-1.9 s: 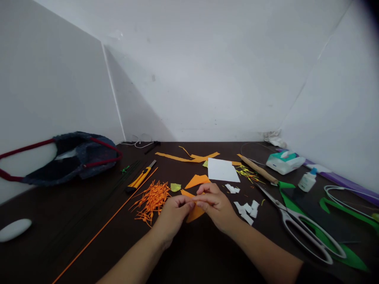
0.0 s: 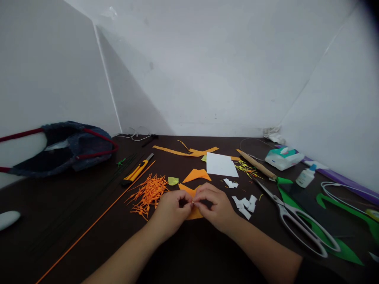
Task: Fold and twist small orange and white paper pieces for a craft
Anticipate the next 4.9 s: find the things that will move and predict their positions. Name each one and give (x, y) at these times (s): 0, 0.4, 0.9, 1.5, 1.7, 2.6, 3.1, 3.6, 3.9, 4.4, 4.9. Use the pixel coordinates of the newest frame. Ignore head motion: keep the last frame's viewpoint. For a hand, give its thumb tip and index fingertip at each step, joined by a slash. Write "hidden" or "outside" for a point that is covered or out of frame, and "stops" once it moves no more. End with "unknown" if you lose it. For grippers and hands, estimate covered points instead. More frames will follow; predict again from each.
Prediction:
orange paper triangle: (194, 212) (190, 210) (195, 204) (192, 206) (192, 206) (197, 202) (195, 198) (189, 200) (197, 202) (199, 197) (193, 198)
left hand: (193, 204)/(194, 209) (193, 201)/(193, 201) (192, 199)/(192, 203) (192, 201)/(192, 206) (193, 201)/(193, 207) (196, 204)/(195, 210) (191, 196)/(192, 204) (195, 202)/(192, 208) (196, 199)/(194, 205) (193, 194)/(192, 202) (198, 201)/(196, 202)
right hand: (199, 203)/(193, 204) (202, 206)/(189, 201) (200, 199)/(193, 194) (198, 201)/(192, 201) (198, 200)/(193, 204) (198, 206)/(198, 206) (203, 194)/(196, 192) (200, 200)/(195, 203) (199, 200)/(195, 203) (206, 190)/(200, 188) (199, 198)/(194, 196)

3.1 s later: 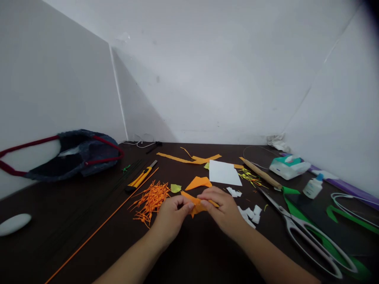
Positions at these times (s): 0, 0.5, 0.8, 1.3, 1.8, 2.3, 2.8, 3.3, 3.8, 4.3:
left hand: (193, 203)/(195, 212) (198, 210)/(195, 215) (198, 207)/(196, 213) (195, 201)/(195, 210) (200, 209)/(199, 209) (205, 210)/(204, 210) (200, 206)/(200, 211) (195, 212)/(197, 208) (195, 211)/(195, 217) (193, 211)/(194, 216)
right hand: (205, 201)/(199, 199) (202, 208)/(198, 211) (202, 208)/(198, 210) (208, 197)/(203, 196) (202, 206)/(196, 203) (205, 206)/(201, 204) (202, 208)/(202, 202) (201, 209)/(200, 206) (201, 210)/(201, 210) (200, 213)/(194, 209)

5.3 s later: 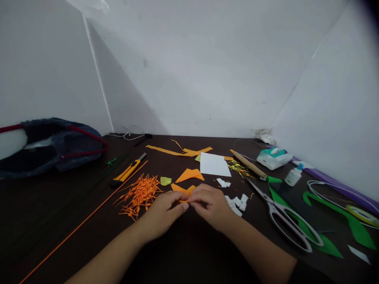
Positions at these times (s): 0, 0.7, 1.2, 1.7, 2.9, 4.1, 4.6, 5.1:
left hand: (187, 205)/(192, 206) (187, 202)/(191, 207) (183, 198)/(186, 205) (181, 203)/(181, 207) (179, 199)/(180, 204) (184, 202)/(183, 209) (186, 201)/(187, 208) (187, 203)/(189, 202)
right hand: (194, 203)/(188, 204) (194, 202)/(186, 206) (189, 202)/(187, 203) (188, 201)/(187, 201) (192, 201)/(187, 190) (188, 201)/(187, 202) stops

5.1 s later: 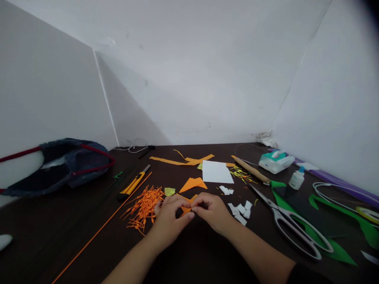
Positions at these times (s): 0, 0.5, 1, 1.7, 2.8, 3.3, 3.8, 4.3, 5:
orange paper triangle: (188, 209) (190, 207) (192, 202) (191, 203) (190, 208) (191, 220) (193, 224) (195, 228) (198, 215)
left hand: (191, 213)/(193, 212) (190, 209)/(189, 216) (191, 207)/(192, 212) (195, 208)/(191, 218) (195, 209)/(189, 216) (195, 209)/(191, 218) (198, 213)/(197, 222) (199, 215)/(201, 225) (198, 219)/(196, 226)
right hand: (194, 209)/(192, 209) (193, 210)/(190, 208) (198, 199)/(194, 198) (193, 201)/(200, 206) (195, 199)/(191, 199) (193, 199)/(199, 203) (192, 202)/(201, 208) (195, 206)/(194, 211) (199, 204)/(193, 204)

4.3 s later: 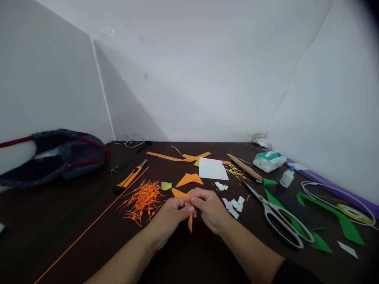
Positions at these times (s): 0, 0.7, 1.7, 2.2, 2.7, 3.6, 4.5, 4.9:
orange paper triangle: (191, 219) (194, 207) (193, 201) stops
left hand: (195, 207)/(196, 216) (193, 211)/(191, 217) (193, 204)/(197, 214) (191, 201)/(194, 208) (192, 207)/(194, 220) (193, 208)/(200, 219) stops
right hand: (192, 198)/(191, 203) (195, 196)/(189, 197) (195, 194)/(198, 201) (193, 195)/(197, 202) (191, 195)/(202, 203) (193, 193)/(192, 196) (194, 193)/(201, 198) (195, 192)/(192, 192)

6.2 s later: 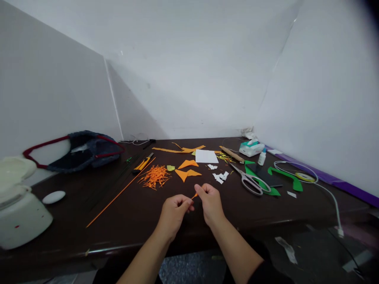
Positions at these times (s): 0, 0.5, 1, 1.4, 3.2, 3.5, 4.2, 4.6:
right hand: (197, 185)/(206, 197) (198, 188)/(205, 200) (196, 190)/(204, 202) (196, 191)/(203, 202) (198, 191)/(201, 201) (197, 191)/(199, 202) (198, 172)/(197, 178) (190, 163)/(188, 164)

